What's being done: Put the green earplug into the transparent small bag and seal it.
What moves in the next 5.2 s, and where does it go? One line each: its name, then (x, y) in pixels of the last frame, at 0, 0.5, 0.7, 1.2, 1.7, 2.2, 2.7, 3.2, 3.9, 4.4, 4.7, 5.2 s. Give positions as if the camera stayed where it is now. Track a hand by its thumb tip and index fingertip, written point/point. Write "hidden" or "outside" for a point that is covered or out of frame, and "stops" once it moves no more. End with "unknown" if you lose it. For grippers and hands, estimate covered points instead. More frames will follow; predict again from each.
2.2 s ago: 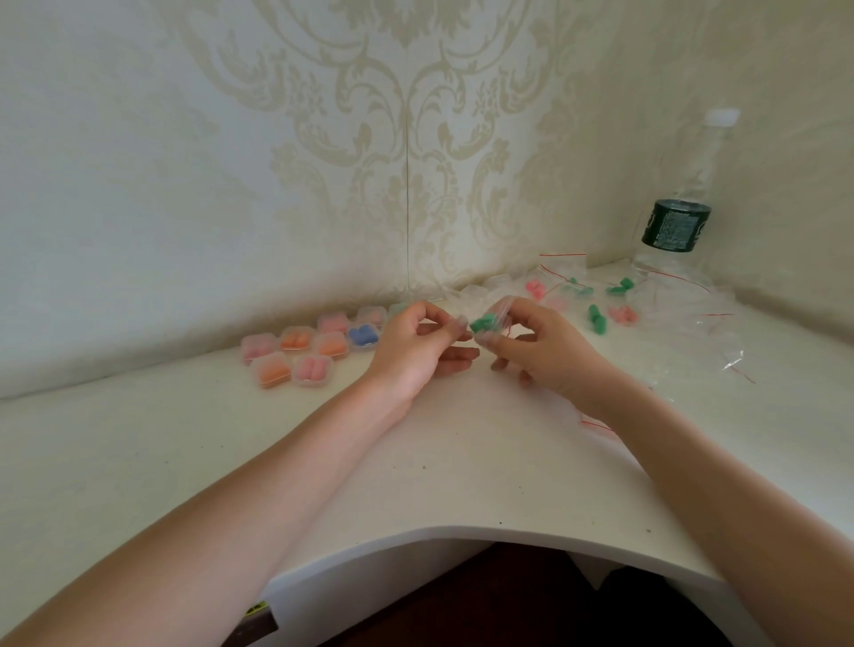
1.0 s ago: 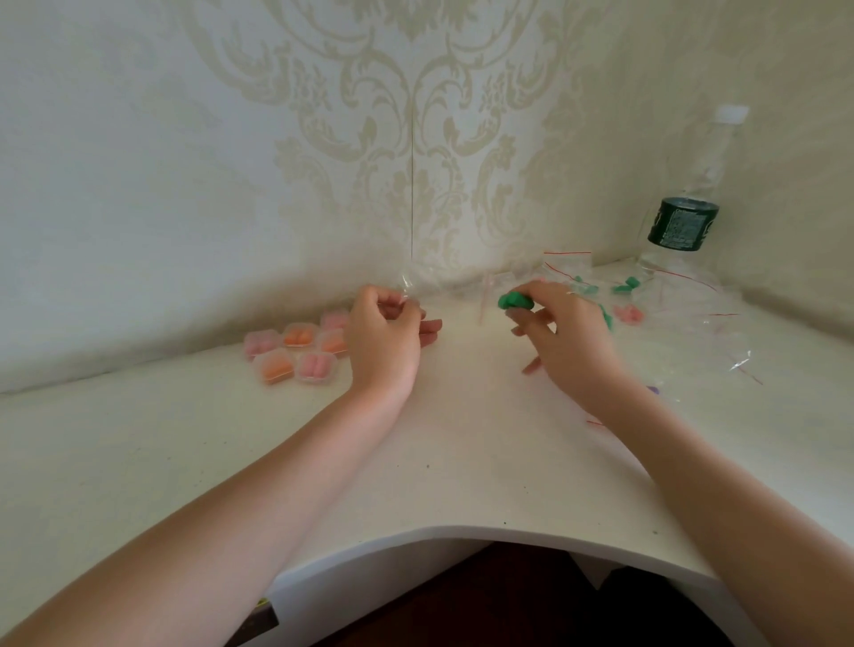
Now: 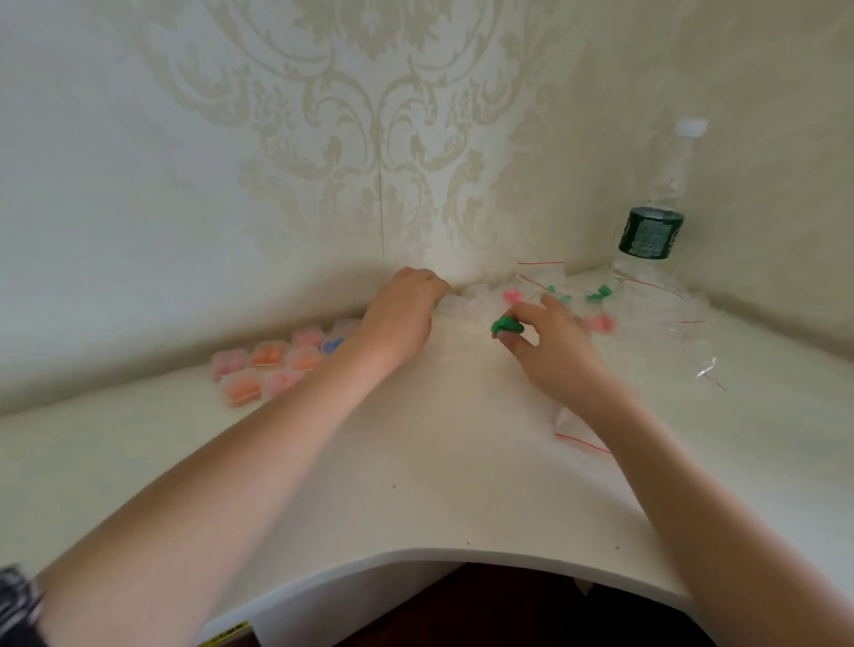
pair of green earplugs: (507, 326) (514, 299) (497, 310) (480, 356) hidden hidden hidden (479, 352) (484, 364) stops
small clear plastic case: hidden (454, 292) (443, 306) (434, 337) (454, 354) (440, 333) (442, 330) (444, 335) (446, 343) (457, 343) (450, 351) (456, 346)
left hand: (412, 302)/(445, 284) (455, 303)/(453, 280) (461, 305)/(448, 294) (450, 358)/(430, 323) (467, 370)/(458, 331) (457, 336)/(443, 318) (439, 311)/(443, 326) (440, 318)/(453, 328) (461, 351)/(451, 337) (469, 366)/(463, 323) (467, 368)/(461, 318) (466, 354)/(456, 318)
right hand: (500, 329)/(495, 334) (514, 302)/(508, 310) (500, 314)/(484, 312) (459, 327)/(469, 357) (447, 328)/(458, 367) (478, 317)/(473, 358) (461, 312)/(443, 300) (440, 335)/(426, 315) (441, 331)/(448, 329) (455, 317)/(446, 343) (449, 337)/(442, 346) (480, 340)/(461, 358)

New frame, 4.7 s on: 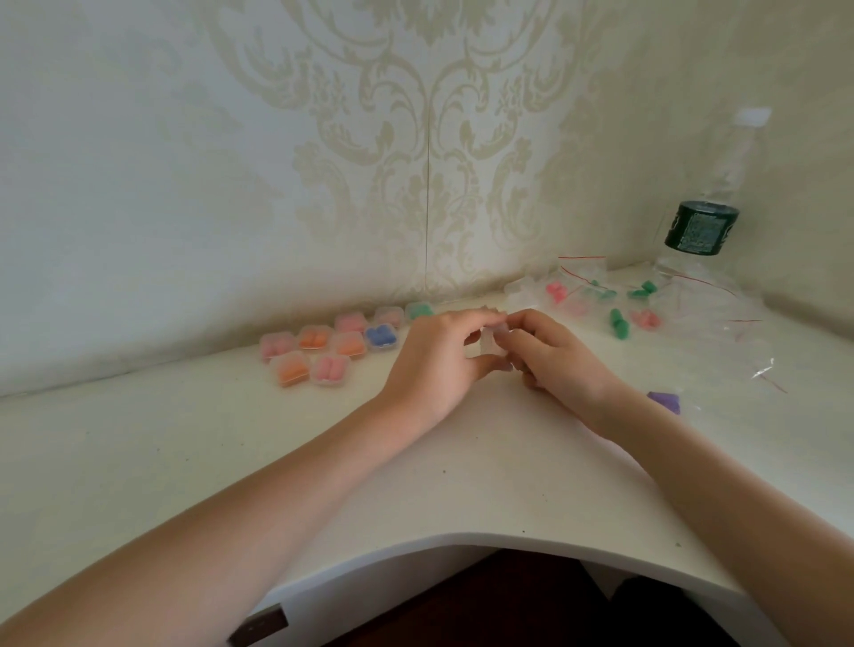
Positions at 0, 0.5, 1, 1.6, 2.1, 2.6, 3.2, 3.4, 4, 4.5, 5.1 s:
pair of green earplugs: (534, 362) (533, 359) (546, 335) (510, 332) (484, 351) (492, 357) (485, 349) (485, 356) (490, 348) (500, 341) (453, 337)
small clear plastic case: (495, 341) (502, 336) (480, 343) (487, 348) (479, 358) (482, 358) (482, 356) (484, 356) (492, 348) (500, 341) (453, 339)
left hand: (513, 359)/(507, 309) (513, 344)/(503, 309) (482, 349)/(488, 340) (496, 339)/(481, 347) (476, 316)/(493, 349) (482, 354)/(498, 357) (477, 343)/(477, 340) (479, 346)/(483, 344) (483, 341)/(488, 340) (496, 332)/(497, 337) (453, 344)/(461, 328)
right hand: (495, 327)/(487, 336) (525, 331)/(507, 349) (540, 313)/(502, 314) (496, 322)/(493, 319) (482, 361)/(489, 352) (478, 362)/(491, 341) (503, 340)/(501, 332) (502, 348)/(496, 348) (481, 354)/(502, 273) (511, 330)/(494, 331) (534, 338)/(530, 315)

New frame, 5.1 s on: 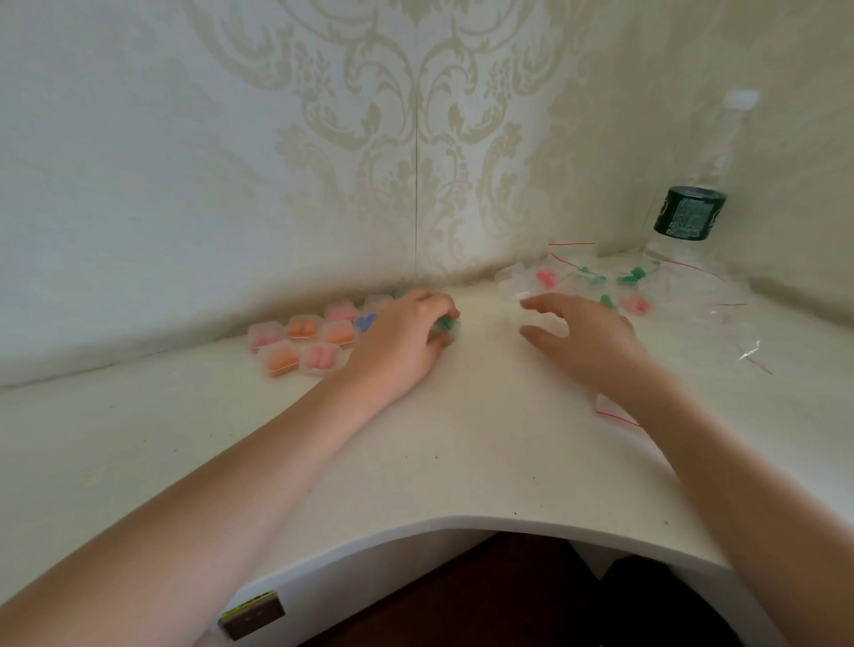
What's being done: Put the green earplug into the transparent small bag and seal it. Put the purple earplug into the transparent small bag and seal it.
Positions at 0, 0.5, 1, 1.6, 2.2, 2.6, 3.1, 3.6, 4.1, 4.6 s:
clear zip bag with red line: (523, 324) (526, 321) (729, 324) (746, 344) stops
pair of purple earplugs: (657, 384) (657, 384) (657, 384) (658, 386) hidden hidden hidden (496, 315) (483, 313) (470, 312)
clear zip bag with red line: (619, 410) (619, 410) (619, 410) (774, 409) (523, 313) (493, 297) (487, 290) (515, 298) (507, 294) (500, 297)
left hand: (444, 331)/(452, 315) (500, 330)/(511, 311) (614, 314)/(620, 293) (660, 416)/(654, 372) (483, 311)/(479, 311) (480, 296)/(472, 311) (470, 296)/(476, 305) (486, 317)/(469, 339) (492, 317)/(476, 339) (465, 291)/(469, 290)
right hand: (525, 324)/(521, 301) (513, 315)/(503, 293) (671, 325)/(674, 319) (659, 307)/(637, 297) (507, 315)/(499, 313) (485, 320)/(495, 328) (475, 308)/(488, 323) (524, 291)/(533, 299) (511, 317)/(482, 297) (500, 319)/(470, 275)

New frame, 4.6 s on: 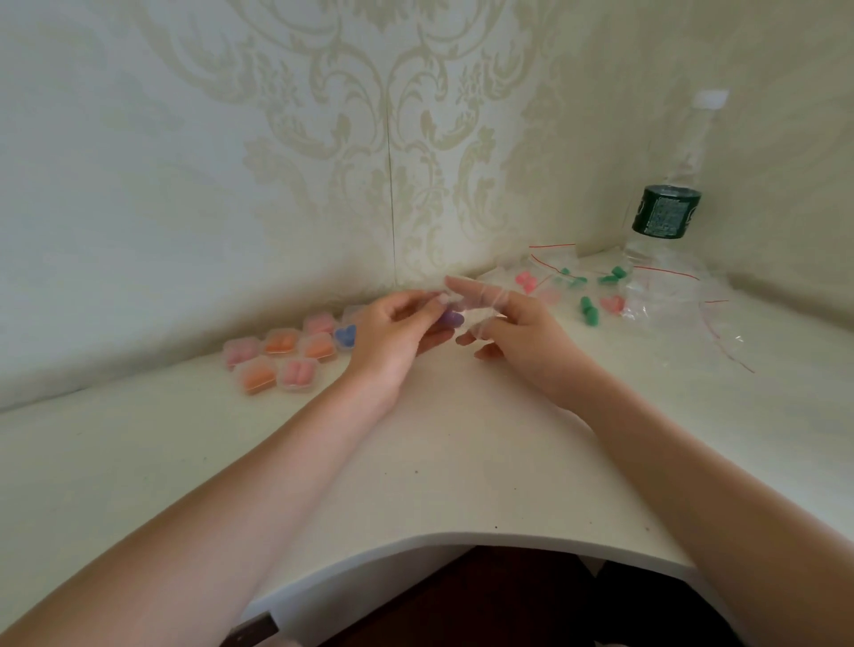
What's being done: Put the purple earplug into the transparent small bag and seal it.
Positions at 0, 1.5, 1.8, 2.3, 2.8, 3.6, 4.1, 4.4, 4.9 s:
pair of purple earplugs: (448, 320) (468, 310) (469, 319) (482, 300) (514, 306) (513, 301) (512, 298) (514, 303) (526, 294)
clear zip bag with red line: (470, 310) (470, 306) (466, 316) (464, 301) (465, 302) (491, 311) hidden hidden hidden
left hand: (443, 299)/(448, 298) (449, 314)/(420, 303) (443, 311)/(423, 301) (426, 306)/(417, 292) (435, 283)/(440, 277) (469, 290)/(472, 288) (499, 302)/(505, 280) (509, 310)/(506, 283) (497, 271)/(494, 269)
right hand: (480, 326)/(447, 283) (461, 315)/(461, 303) (459, 330)/(459, 323) (468, 307)/(472, 305) (504, 306)/(503, 309) (552, 298)/(533, 287) (531, 296)/(520, 293) (532, 295)/(521, 292) (548, 291)/(531, 283)

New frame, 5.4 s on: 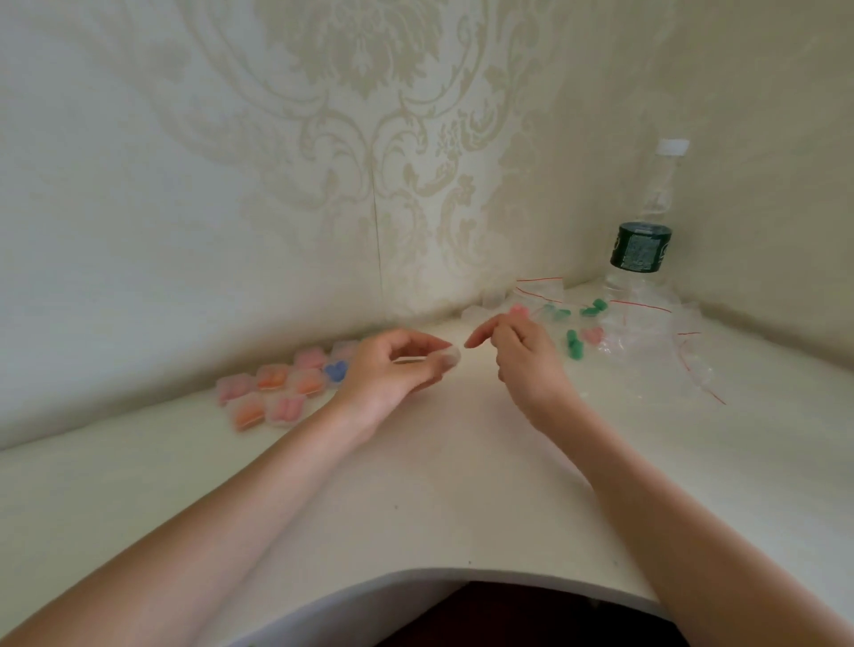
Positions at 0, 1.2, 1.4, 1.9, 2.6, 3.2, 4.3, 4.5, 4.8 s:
pair of purple earplugs: hidden (480, 365) hidden hidden hidden (487, 340) (470, 359) (451, 368) (441, 363)
small clear plastic case: (447, 355) (441, 356) (443, 364) (445, 376) (455, 368) (433, 371) (433, 371) (441, 366) (445, 364)
left hand: (456, 354)/(450, 350) (449, 369)/(438, 327) (445, 383)/(451, 345) (450, 392)/(456, 359) (464, 369)/(452, 366) (430, 342)/(442, 357) (440, 360)/(464, 365) (436, 351)/(457, 367) (432, 341)/(457, 364)
right hand: (495, 330)/(466, 346) (433, 362)/(433, 342) (445, 345)/(446, 355) (458, 364)/(465, 383) (482, 332)/(473, 350) (455, 332)/(463, 320) (433, 368)/(446, 367) (433, 348)/(430, 373) (474, 348)/(434, 350)

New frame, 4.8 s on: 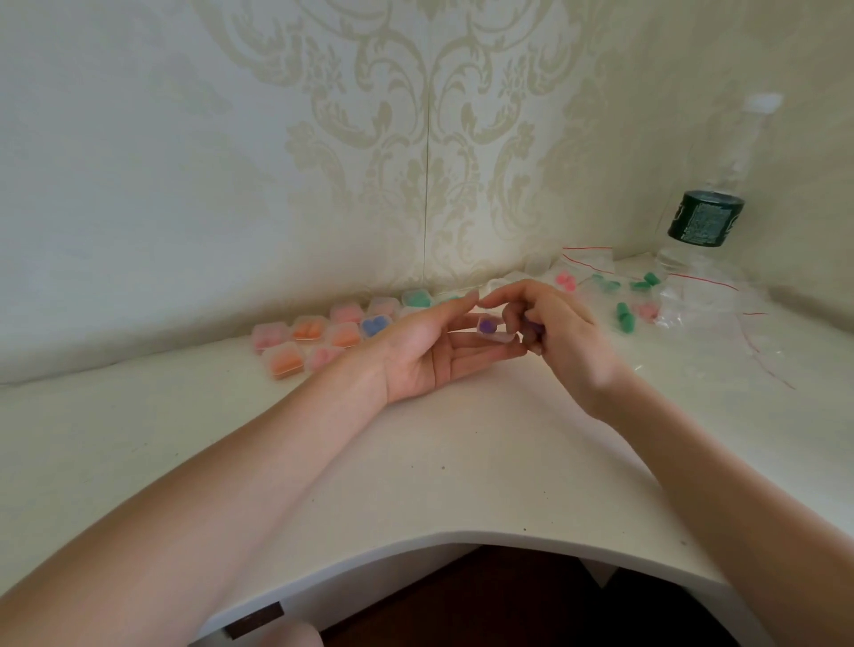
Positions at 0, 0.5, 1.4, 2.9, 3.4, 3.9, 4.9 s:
left hand: (484, 301)/(507, 328) (488, 333)/(503, 321) (497, 331)/(514, 340) (478, 326)/(493, 305) (493, 327)/(495, 306) (482, 299)/(490, 317) (482, 338)/(482, 328)
right hand: (529, 312)/(486, 310) (519, 313)/(489, 319) (500, 323)/(497, 328) (510, 330)/(486, 314) (526, 305)/(496, 269) (515, 310)/(495, 284) (584, 328)/(590, 311)

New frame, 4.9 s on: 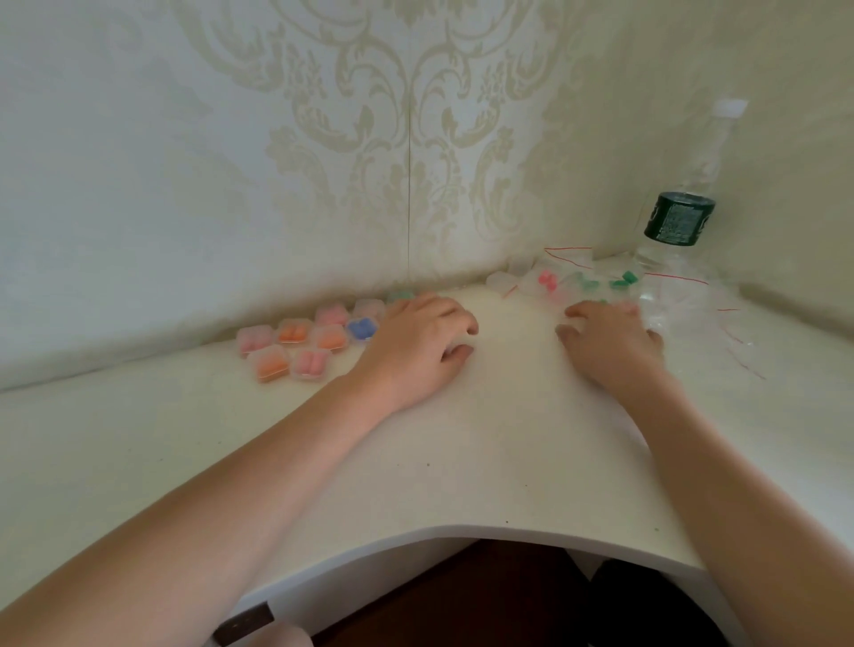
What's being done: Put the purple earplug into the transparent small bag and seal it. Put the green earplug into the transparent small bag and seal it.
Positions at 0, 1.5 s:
left hand: (466, 338)/(467, 327) (497, 323)/(484, 283)
right hand: (566, 326)/(571, 309) (573, 272)/(557, 274)

